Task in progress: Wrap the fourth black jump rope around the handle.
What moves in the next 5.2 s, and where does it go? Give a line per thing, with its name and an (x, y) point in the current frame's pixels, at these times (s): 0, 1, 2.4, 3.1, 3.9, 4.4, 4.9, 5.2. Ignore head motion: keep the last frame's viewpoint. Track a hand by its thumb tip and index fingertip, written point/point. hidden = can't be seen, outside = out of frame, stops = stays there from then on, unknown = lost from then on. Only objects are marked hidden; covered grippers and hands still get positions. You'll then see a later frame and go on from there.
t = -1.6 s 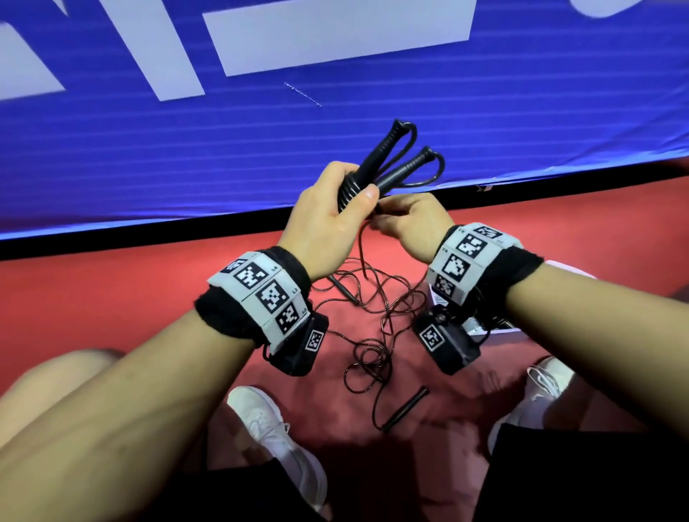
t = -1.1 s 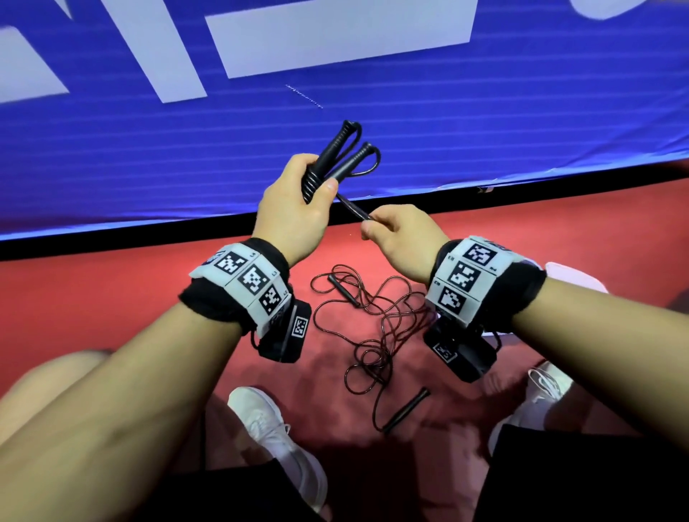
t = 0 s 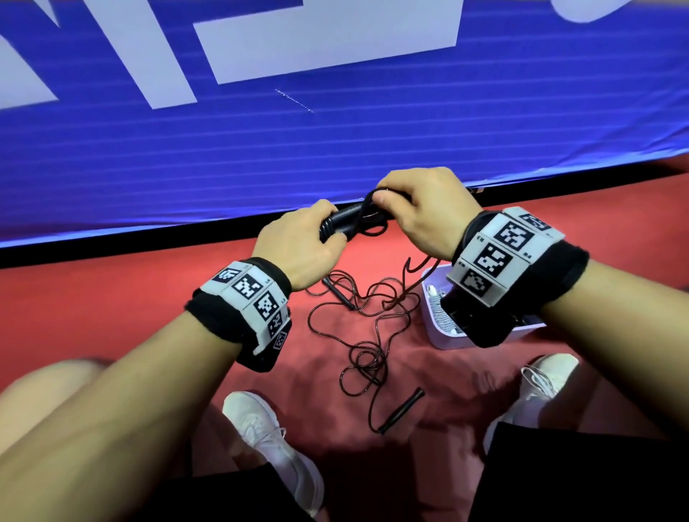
black jump rope: (347, 221) (369, 224) (326, 179) (335, 198) (356, 223) (369, 232) (343, 199) (353, 192)
left hand: (346, 229)/(336, 220) (380, 238)/(368, 221) (333, 180)/(333, 166) (340, 201)/(335, 188) (371, 235)/(351, 222) (384, 240)/(377, 225) (354, 200)/(349, 194) (350, 184)/(354, 205)
right hand: (371, 188)/(368, 204) (379, 192)/(392, 213) (362, 204)/(363, 223) (357, 210)/(369, 231) (372, 193)/(375, 209) (370, 191)/(380, 203) (404, 200)/(394, 199) (344, 245)/(334, 214)

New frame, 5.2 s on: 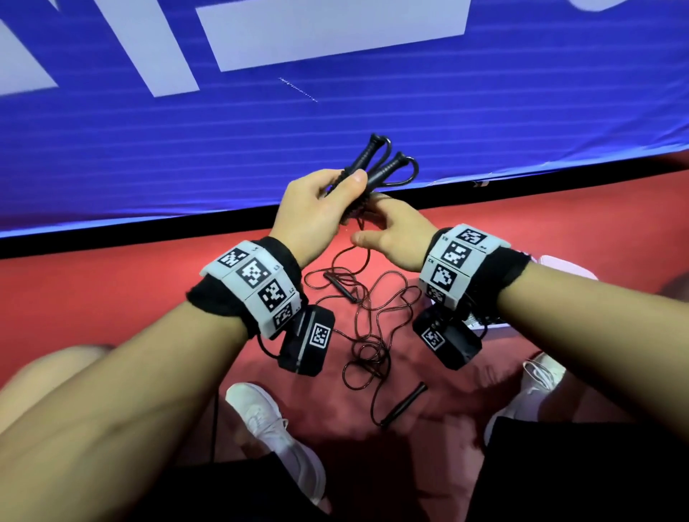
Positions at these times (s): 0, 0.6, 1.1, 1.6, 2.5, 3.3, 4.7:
black jump rope: (360, 183) (327, 166) (334, 187) (320, 184) (366, 219) (341, 179) (326, 190)
left hand: (357, 174)/(361, 196) (335, 161)/(329, 155) (347, 188)/(339, 182) (326, 186)/(309, 179) (390, 225)/(372, 213) (350, 170)/(350, 183) (337, 192)/(324, 186)
right hand: (350, 237)/(340, 205) (354, 201)/(359, 225) (365, 201)/(369, 226) (379, 199)/(385, 220) (377, 171)/(383, 192) (370, 230)/(357, 201) (375, 193)/(383, 215)

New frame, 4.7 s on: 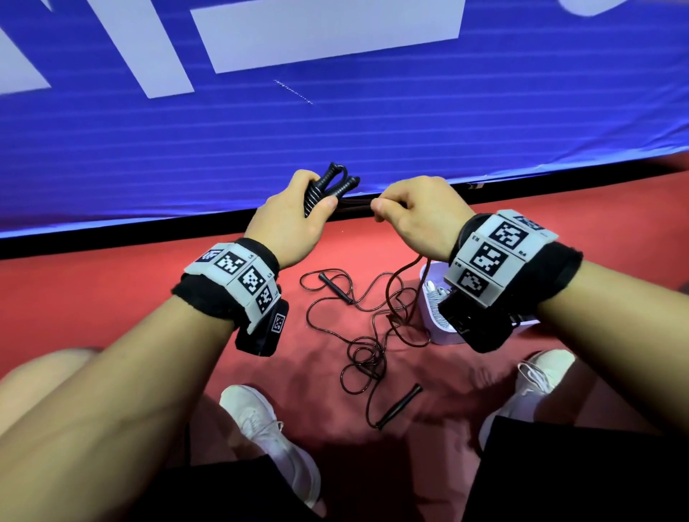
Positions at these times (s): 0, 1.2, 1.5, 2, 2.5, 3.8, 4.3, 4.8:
black jump rope: (320, 193) (362, 229) (361, 223) (345, 190) (318, 192) (335, 209) (359, 230) (358, 208)
left hand: (330, 195)/(318, 188) (399, 246)/(367, 229) (387, 230)/(370, 198) (360, 186)/(362, 189) (338, 191)/(326, 176) (343, 212)/(335, 202) (387, 239)/(365, 226) (380, 215)/(362, 185)
right hand: (368, 196)/(376, 218) (359, 186)/(379, 209) (356, 189)/(383, 208) (354, 239)/(344, 225) (354, 218)/(366, 235) (348, 220)/(355, 224) (363, 197)/(371, 210) (367, 176)/(379, 205)

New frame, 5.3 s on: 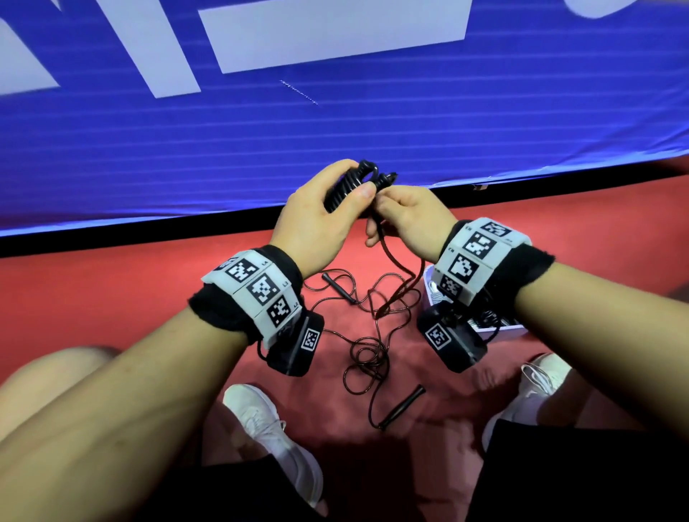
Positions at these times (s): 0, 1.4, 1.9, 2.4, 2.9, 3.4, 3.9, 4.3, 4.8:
black jump rope: (350, 186) (334, 192) (342, 207) (365, 224) (342, 184) (318, 182) (300, 162) (313, 164) (340, 211)
left hand: (368, 183)/(369, 179) (349, 192)/(342, 182) (351, 218)/(345, 203) (392, 232)/(377, 228) (358, 185)/(355, 169) (338, 179)/(324, 181) (318, 158)/(306, 157) (327, 166)/(315, 153) (344, 213)/(342, 192)
right hand: (374, 198)/(360, 210) (363, 218)/(375, 239) (367, 219)/(356, 219) (372, 195)/(384, 201) (360, 217)/(355, 231) (359, 224)/(363, 237) (369, 223)/(366, 230) (346, 255)/(337, 264) (361, 199)/(363, 220)

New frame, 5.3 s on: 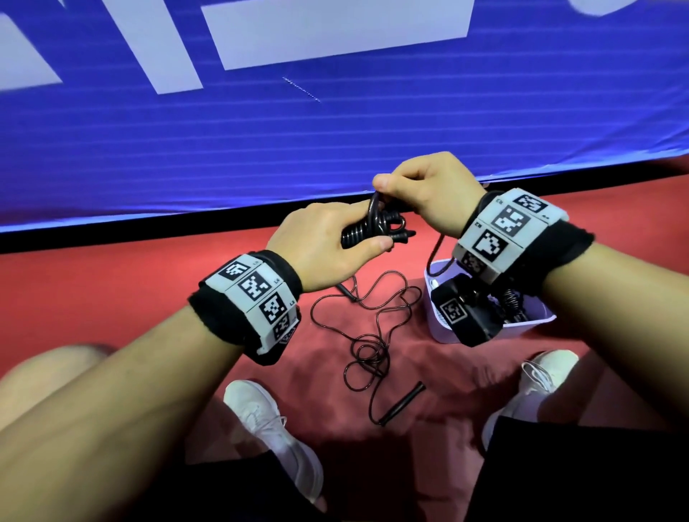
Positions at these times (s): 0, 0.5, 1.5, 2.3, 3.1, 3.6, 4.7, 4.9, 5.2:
black jump rope: (368, 227) (373, 222) (333, 187) (329, 175) (373, 217) (372, 224) (366, 177) (353, 174) (344, 179)
left hand: (390, 235)/(389, 219) (393, 234)/(386, 170) (352, 191)/(337, 186) (329, 190)/(314, 151) (388, 229)/(375, 216) (387, 231)/(380, 213) (384, 190)/(365, 168) (368, 181)/(355, 162) (339, 177)/(333, 162)
right hand: (369, 178)/(383, 204) (369, 190)/(383, 219) (350, 224)/(351, 235) (367, 212)/(373, 230) (381, 176)/(376, 189) (377, 170)/(381, 181) (374, 191)/(367, 197) (366, 205)/(352, 205) (368, 217)/(357, 211)

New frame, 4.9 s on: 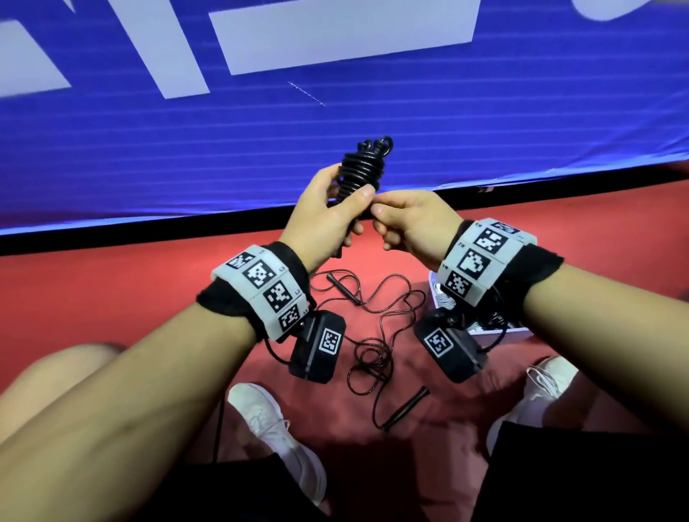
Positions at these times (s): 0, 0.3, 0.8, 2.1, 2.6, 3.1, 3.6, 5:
left hand: (374, 186)/(360, 167) (345, 181)/(339, 167) (346, 184)/(342, 173) (363, 192)/(358, 179) (371, 186)/(371, 178) (367, 180)/(375, 165) (369, 188)/(371, 179) (379, 191)/(377, 164)
right hand: (371, 209)/(357, 210) (373, 221)/(363, 215) (375, 220)/(368, 226) (377, 195)/(370, 193) (382, 198)/(390, 204) (373, 206)/(385, 193) (377, 199)/(397, 198) (388, 189)/(388, 188)

